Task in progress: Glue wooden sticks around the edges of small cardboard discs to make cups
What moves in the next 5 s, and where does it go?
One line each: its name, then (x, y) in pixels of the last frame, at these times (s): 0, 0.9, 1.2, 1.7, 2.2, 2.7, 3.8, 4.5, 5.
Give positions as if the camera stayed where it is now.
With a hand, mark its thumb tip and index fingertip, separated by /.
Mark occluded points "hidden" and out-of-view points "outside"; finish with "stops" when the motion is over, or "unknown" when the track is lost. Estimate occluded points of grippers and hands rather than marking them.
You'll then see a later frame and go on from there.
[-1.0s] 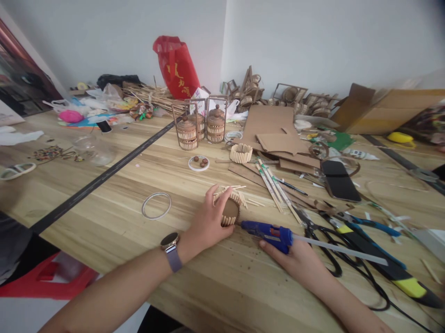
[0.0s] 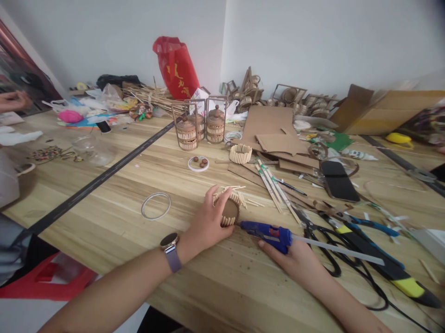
blue hot glue gun: (273, 235) (283, 245) (276, 256) stops
short wooden stick: hidden hidden hidden hidden (253, 198) (239, 220) hidden hidden hidden
left hand: (228, 224)/(231, 189) (229, 226)/(231, 189) (229, 226)/(232, 189) (230, 226)/(231, 189) (230, 226)/(232, 189) (229, 226)/(231, 189) (230, 226)/(232, 189) (231, 229)/(233, 190) (236, 233)/(233, 189)
right hand: (260, 239)/(256, 234) (284, 263)/(285, 275) (275, 264)/(294, 280) (253, 200)/(250, 205) (257, 205)/(249, 202) (242, 220)/(241, 223) (240, 221)/(238, 225) stops

